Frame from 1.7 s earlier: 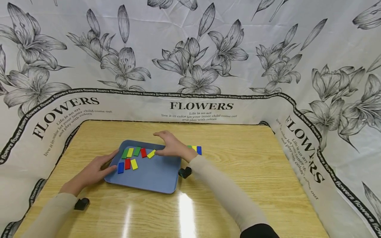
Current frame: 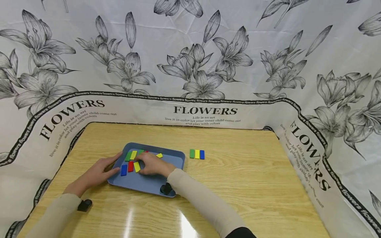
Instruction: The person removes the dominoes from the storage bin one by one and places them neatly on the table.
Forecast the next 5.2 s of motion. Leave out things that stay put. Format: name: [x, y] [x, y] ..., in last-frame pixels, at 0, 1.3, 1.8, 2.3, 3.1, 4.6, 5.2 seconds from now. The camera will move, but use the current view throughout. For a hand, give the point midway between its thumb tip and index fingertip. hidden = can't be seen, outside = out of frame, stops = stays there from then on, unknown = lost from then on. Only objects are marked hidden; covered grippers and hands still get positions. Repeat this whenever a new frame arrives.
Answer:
yellow domino: [137, 167] [146, 154] [167, 143] [189, 140] [208, 150] [207, 155] [207, 155]
right hand: [143, 165] [152, 153] [173, 143] [194, 139] [213, 150] [213, 155] [213, 154]

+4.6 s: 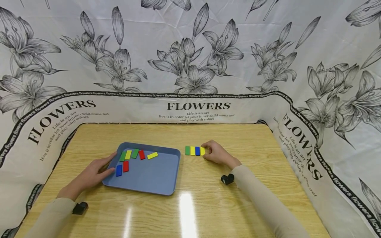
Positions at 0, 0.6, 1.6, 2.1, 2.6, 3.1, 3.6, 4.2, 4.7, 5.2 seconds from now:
right hand: [208, 151] [208, 150] [178, 140] [154, 153] [147, 159] [145, 159] [146, 158] [146, 160] [147, 158] [152, 155]

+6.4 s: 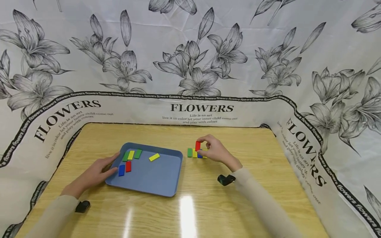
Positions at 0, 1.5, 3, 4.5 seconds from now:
red domino: [198, 146] [212, 155] stops
right hand: [203, 146] [217, 155] [205, 140] [151, 160]

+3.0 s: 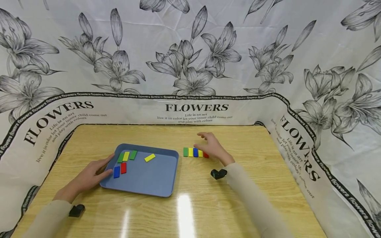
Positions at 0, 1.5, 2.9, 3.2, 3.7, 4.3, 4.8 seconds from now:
yellow domino: [149, 157] [145, 161] [143, 164] [143, 164] [144, 164] [149, 156] [171, 148]
right hand: [201, 140] [147, 162] [149, 163] [149, 163] [149, 164] [155, 156] [176, 148]

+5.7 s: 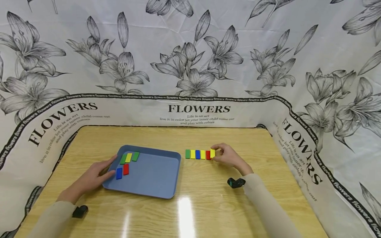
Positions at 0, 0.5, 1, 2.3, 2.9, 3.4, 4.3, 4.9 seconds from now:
right hand: [218, 153] [219, 155] [219, 155] [171, 146] [144, 154] [137, 160] [132, 167] [131, 168]

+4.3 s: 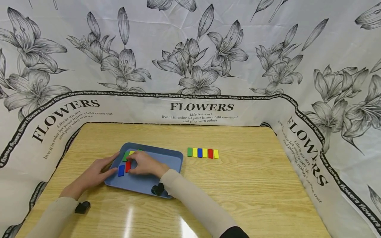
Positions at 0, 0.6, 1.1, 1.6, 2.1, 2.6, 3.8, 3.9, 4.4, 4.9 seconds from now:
red domino: [128, 167] [128, 167] [129, 168] [135, 165] [153, 155] [184, 152] [219, 155] stops
right hand: [134, 165] [133, 166] [135, 168] [141, 164] [159, 155] [189, 151] [224, 154] stops

